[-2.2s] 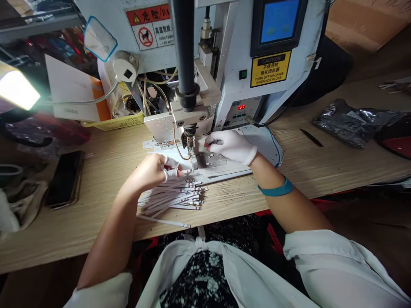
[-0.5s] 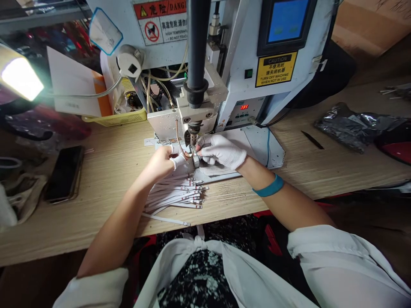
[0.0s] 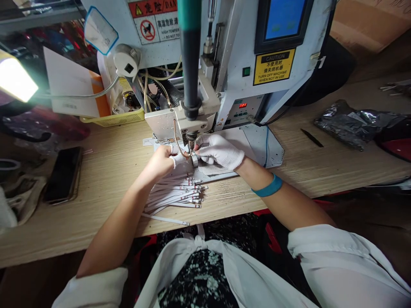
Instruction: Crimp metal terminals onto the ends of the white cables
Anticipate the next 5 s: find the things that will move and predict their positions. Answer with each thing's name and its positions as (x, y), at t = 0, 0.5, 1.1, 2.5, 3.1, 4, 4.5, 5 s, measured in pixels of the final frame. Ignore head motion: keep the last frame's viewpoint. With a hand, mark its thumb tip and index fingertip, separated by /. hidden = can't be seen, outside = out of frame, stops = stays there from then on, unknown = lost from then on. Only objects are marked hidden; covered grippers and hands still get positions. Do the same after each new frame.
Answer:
bundle of white cables: (173, 195) (173, 195) (173, 195) (173, 195) (174, 207) (60, 244) hidden hidden
single white cable: (186, 156) (187, 156) (187, 157) (174, 167) hidden hidden hidden hidden
left hand: (193, 158)/(186, 161) (194, 158)/(187, 160) (194, 159)/(184, 163) (177, 171)/(172, 175) (193, 235)/(181, 189) (100, 239)/(100, 226) unknown
right hand: (194, 154)/(196, 148) (193, 154)/(196, 147) (195, 153)/(198, 146) (207, 146)/(206, 144) (232, 164)/(226, 165) unknown

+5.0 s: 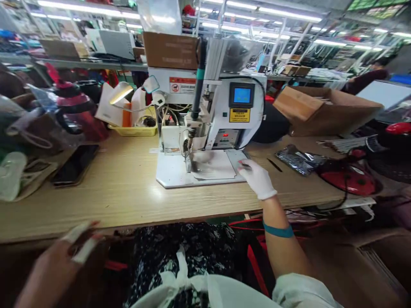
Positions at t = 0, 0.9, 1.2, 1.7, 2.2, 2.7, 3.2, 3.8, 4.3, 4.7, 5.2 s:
white cardboard tray: (214, 165) (215, 163) (215, 164) (221, 170) (220, 174) (222, 174) stops
left hand: (126, 231)/(138, 213) (212, 184)/(202, 169) (212, 178)/(198, 162) (223, 206)/(211, 181) (216, 209)/(208, 187) (215, 210)/(208, 187) stops
right hand: (237, 167)/(235, 162) (227, 160)/(223, 157) (210, 175)/(208, 166) (222, 185)/(220, 180) (207, 149)/(205, 152) (204, 153)/(203, 150) (204, 152)/(206, 150) (204, 153)/(204, 152) (209, 152)/(210, 152) (210, 150)/(210, 151) (192, 162)/(188, 162)

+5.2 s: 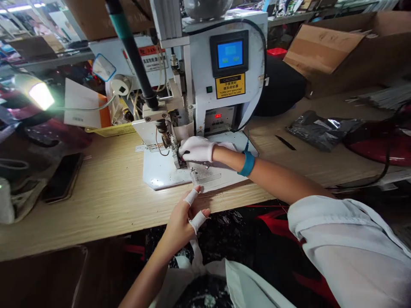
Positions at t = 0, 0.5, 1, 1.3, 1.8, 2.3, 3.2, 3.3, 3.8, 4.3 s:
white cardboard tray: (217, 172) (220, 175) (222, 175) (222, 175) (220, 177) (219, 175) (220, 176) (220, 175) (219, 170) (211, 164)
left hand: (209, 209)/(201, 187) (209, 209)/(203, 188) (211, 207)/(205, 189) (211, 207)/(205, 189) (211, 207)/(205, 189) (210, 208)/(204, 189) (209, 210)/(204, 188) (208, 210)/(203, 188) (206, 206)/(199, 181) (195, 194)/(189, 172)
right hand: (182, 157)/(180, 157) (187, 157)/(182, 157) (185, 159)/(180, 158) (196, 151)/(193, 152) (181, 162)/(181, 158) (183, 159)/(181, 158) (183, 157)/(184, 156) (183, 152)/(183, 153) (191, 149)/(188, 150) (183, 140)/(182, 140)

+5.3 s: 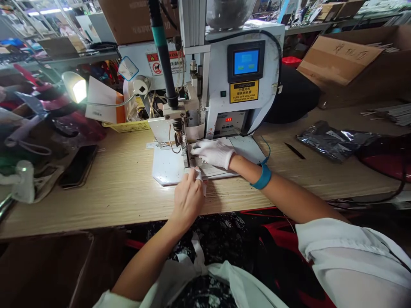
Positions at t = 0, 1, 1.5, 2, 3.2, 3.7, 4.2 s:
white cardboard tray: (215, 165) (216, 162) (219, 158) stops
plastic bag of metal terminals: (333, 142) (333, 142) (333, 138) (325, 140) (214, 185) stops
left hand: (201, 180)/(198, 181) (202, 173)/(194, 175) (199, 173)/(196, 178) unknown
right hand: (197, 154)/(191, 154) (193, 151)/(189, 154) (347, 138)/(352, 136) (361, 125)/(357, 128) (302, 144)/(300, 143) (242, 177)/(241, 176) (250, 162)/(245, 160)

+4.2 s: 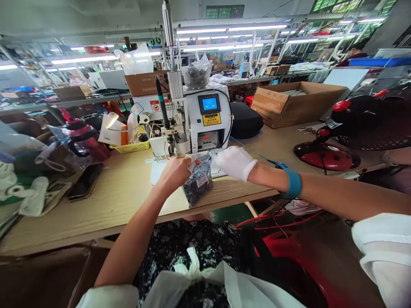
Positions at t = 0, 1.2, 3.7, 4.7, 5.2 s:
plastic bag of metal terminals: (198, 180) (200, 177) (218, 156) (197, 149) (208, 155)
left hand: (188, 164)/(187, 169) (191, 153)/(187, 155) (189, 153)/(186, 152) (206, 169)/(203, 166) (208, 157)/(204, 156)
right hand: (219, 160)/(218, 161) (211, 167)/(206, 168) (222, 157)/(223, 153) (205, 137)/(206, 137) (220, 150)/(224, 153)

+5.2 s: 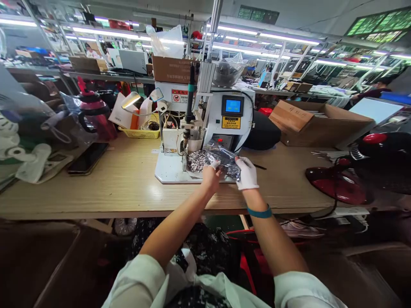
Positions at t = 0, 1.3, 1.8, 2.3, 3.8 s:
plastic bag of metal terminals: (223, 160) (226, 156) (115, 158) (123, 125) (142, 132)
left hand: (220, 162)/(215, 160) (229, 154)/(232, 161) (108, 146)/(108, 147) (110, 116)/(107, 112) (259, 216)/(253, 213)
right hand: (235, 157)/(238, 161) (227, 172)/(228, 161) (227, 180)/(222, 179) (227, 175)/(226, 175) (242, 142)/(244, 143)

